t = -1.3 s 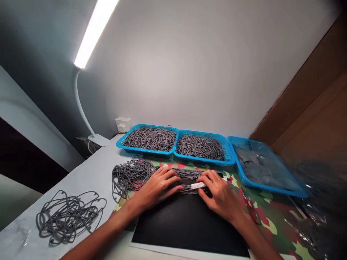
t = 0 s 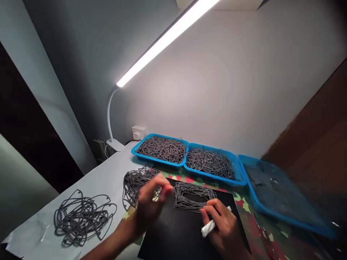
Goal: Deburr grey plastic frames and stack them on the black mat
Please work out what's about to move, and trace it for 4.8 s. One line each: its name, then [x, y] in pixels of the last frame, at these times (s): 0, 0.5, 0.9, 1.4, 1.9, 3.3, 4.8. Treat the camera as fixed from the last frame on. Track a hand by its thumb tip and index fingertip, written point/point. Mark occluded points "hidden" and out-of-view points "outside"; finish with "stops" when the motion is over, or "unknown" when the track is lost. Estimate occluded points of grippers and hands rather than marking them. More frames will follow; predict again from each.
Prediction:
white-handled craft knife: [210, 226] [225, 221] [209, 235] [212, 236] [233, 225] [231, 222] [218, 215]
grey plastic frame: hidden [193, 245] [193, 249] [194, 249] [197, 239] [204, 227] hidden
left hand: [168, 184]/[166, 193] [187, 212]/[177, 217] [186, 230]/[183, 217] [188, 232]/[177, 223] [189, 233]/[184, 233] [190, 214]/[179, 221] [92, 188]/[70, 203]
right hand: [205, 207]/[203, 214] [210, 206]/[215, 217] [200, 221]/[196, 216] [209, 221]/[206, 228] [217, 217]/[212, 215] [220, 220]/[222, 228] [218, 216]/[219, 227]

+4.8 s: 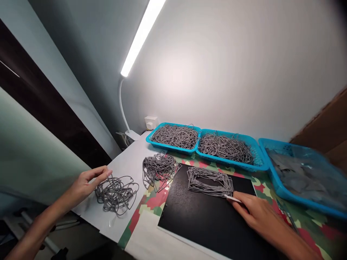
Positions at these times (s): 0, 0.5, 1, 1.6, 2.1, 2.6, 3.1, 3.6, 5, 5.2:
white-handled craft knife: [233, 199] [235, 199] [234, 199] [234, 199] [234, 199] [235, 200] [243, 210] [238, 212] [252, 245] [255, 230]
grey plastic frame: hidden hidden hidden hidden [154, 149] [150, 133] hidden hidden [211, 224] [214, 210]
left hand: [115, 171]/[102, 182] [148, 182]/[150, 178] [153, 170]/[154, 169] [168, 163]/[165, 163] [156, 135]/[154, 138] [135, 97]/[138, 101] [170, 131]/[169, 140] [219, 214]/[204, 220] [203, 197]/[200, 200] [202, 190]/[200, 193]
right hand: [233, 199]/[235, 209] [233, 200]/[237, 209] [235, 200]/[242, 210] [236, 200]/[243, 210] [235, 200]/[244, 210] [231, 201]/[244, 211] [226, 207]/[248, 216] [217, 222]/[219, 234] [246, 230]/[239, 232] [250, 220]/[239, 211]

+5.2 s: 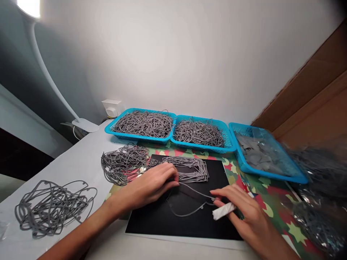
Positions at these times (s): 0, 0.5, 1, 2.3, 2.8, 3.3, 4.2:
white-handled craft knife: [226, 209] [238, 219] [229, 206] [242, 211] [226, 206] [223, 204] [226, 205]
grey plastic frame: [190, 199] [194, 202] [194, 205] [198, 188] [193, 200] stops
left hand: [177, 182]/[175, 185] [177, 190]/[170, 194] [180, 190]/[174, 190] [177, 193]/[175, 194] [178, 187]/[170, 188] [175, 185]/[170, 189] [175, 188]/[170, 192]
right hand: [221, 200]/[212, 196] [224, 207]/[220, 207] [218, 196]/[219, 199] [225, 202]/[222, 201] [215, 197]/[218, 198] [222, 197]/[218, 201] [220, 194]/[219, 202]

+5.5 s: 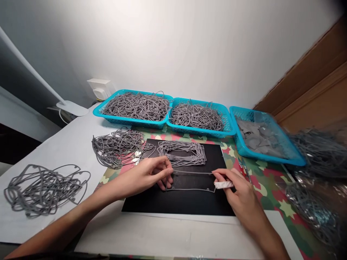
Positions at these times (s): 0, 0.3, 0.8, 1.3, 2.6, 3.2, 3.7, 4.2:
white-handled craft knife: [224, 185] [225, 185] [226, 189] [203, 152] [206, 162] [209, 184] [224, 202] [216, 195]
grey plastic frame: [191, 181] [191, 181] [187, 177] [180, 150] hidden hidden hidden hidden
grey plastic frame: hidden hidden hidden hidden [102, 128] [182, 175] [183, 199] [179, 203]
left hand: [176, 168]/[170, 175] [177, 169]/[170, 175] [170, 160]/[164, 167] [162, 142]/[158, 148] [104, 102]/[105, 108] [177, 176]/[173, 178] [163, 183]/[165, 183] [155, 200]/[159, 198]
right hand: [218, 174]/[213, 176] [217, 175]/[213, 176] [217, 175]/[211, 177] [203, 146]/[198, 151] [202, 148]/[201, 152] [191, 173]/[185, 174] [206, 197]/[200, 188] [209, 188]/[209, 193]

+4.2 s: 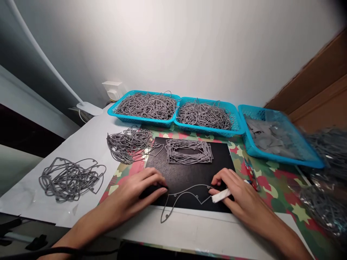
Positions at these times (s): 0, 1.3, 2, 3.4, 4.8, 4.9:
white-handled craft knife: [223, 194] [226, 177] [236, 193] [220, 187] [217, 165] [217, 165]
red-handled snips: [251, 174] [251, 174] [251, 174] [251, 174] [254, 170] [256, 166]
grey plastic frame: [185, 200] [195, 190] [192, 199] [204, 198] [192, 195] [191, 193]
left hand: [164, 195]/[167, 194] [183, 189]/[179, 187] [159, 189]/[158, 192] [209, 211]/[208, 203] [205, 205]/[208, 210] [205, 202]/[208, 205]
right hand: [215, 187]/[216, 192] [220, 174]/[216, 175] [227, 192]/[222, 193] [219, 187]/[216, 192] [250, 169]/[254, 171] [255, 169]/[255, 173]

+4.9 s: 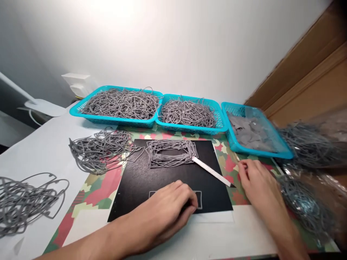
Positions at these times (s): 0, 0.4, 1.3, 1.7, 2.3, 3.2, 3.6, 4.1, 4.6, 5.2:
red-handled snips: [240, 162] [219, 163] [193, 180] [193, 181] [193, 183] [195, 186] [196, 187] [196, 190] [195, 193] [203, 187]
grey plastic frame: [176, 199] [184, 189] [183, 187] [183, 187] [183, 188] [188, 190] [190, 191] [190, 195] [191, 199] [192, 192]
left hand: [191, 207]/[194, 211] [192, 190]/[196, 192] [189, 183]/[189, 192] [187, 181]/[187, 190] [188, 185]/[187, 197] [189, 188]/[188, 200] [189, 190]/[189, 202] [189, 194]/[190, 204] [188, 195]/[189, 208] [190, 192]/[190, 204]
right hand: [239, 166]/[239, 169] [226, 164]/[222, 163] [202, 187]/[191, 178] [203, 187]/[193, 179] [204, 188]/[193, 179] [205, 189]/[195, 183] [207, 190]/[195, 184] [210, 190]/[195, 186] [209, 193]/[194, 189] [208, 190]/[199, 181]

